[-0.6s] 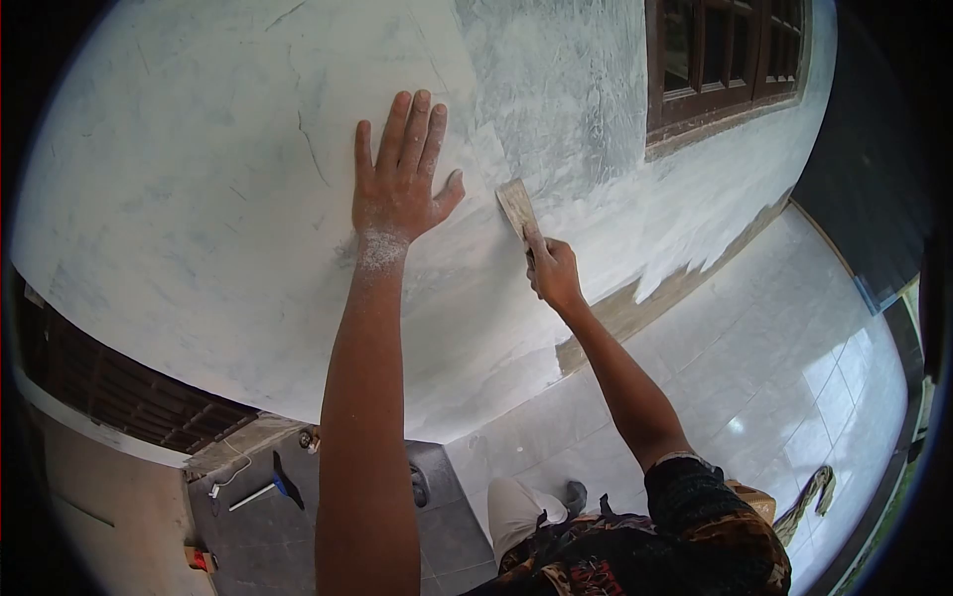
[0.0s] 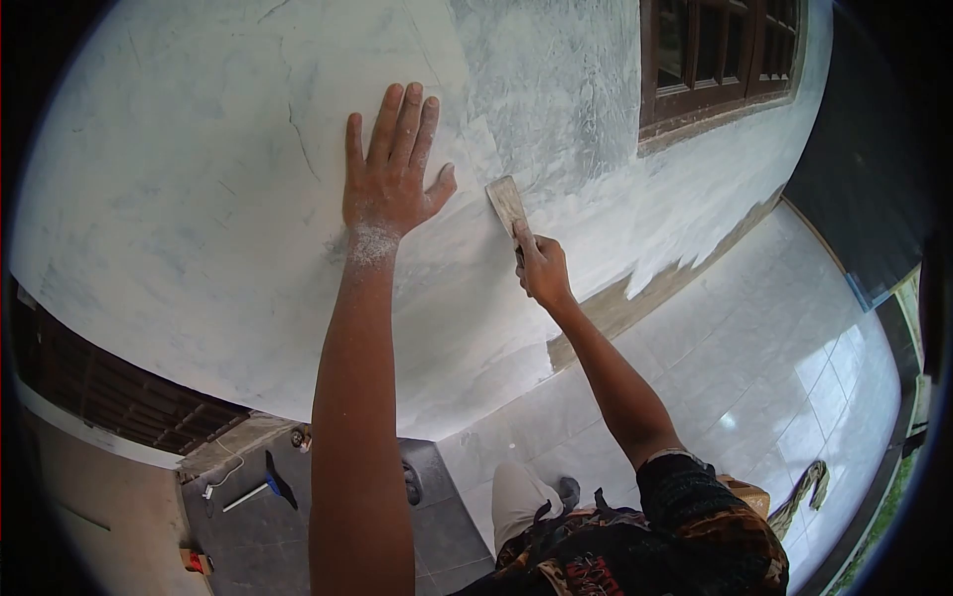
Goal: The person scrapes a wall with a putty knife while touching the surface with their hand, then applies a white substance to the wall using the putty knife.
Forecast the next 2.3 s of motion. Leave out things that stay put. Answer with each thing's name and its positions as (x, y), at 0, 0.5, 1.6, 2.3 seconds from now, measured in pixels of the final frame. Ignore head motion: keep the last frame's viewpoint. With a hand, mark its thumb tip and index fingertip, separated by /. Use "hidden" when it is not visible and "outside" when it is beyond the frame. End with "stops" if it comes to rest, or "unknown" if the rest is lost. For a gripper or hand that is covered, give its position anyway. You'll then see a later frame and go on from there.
metal putty knife: (512, 216) (515, 225) (512, 211) (522, 196)
right hand: (518, 223)/(519, 266) (519, 232)/(520, 273) (519, 214)/(524, 258) (530, 205)/(534, 244)

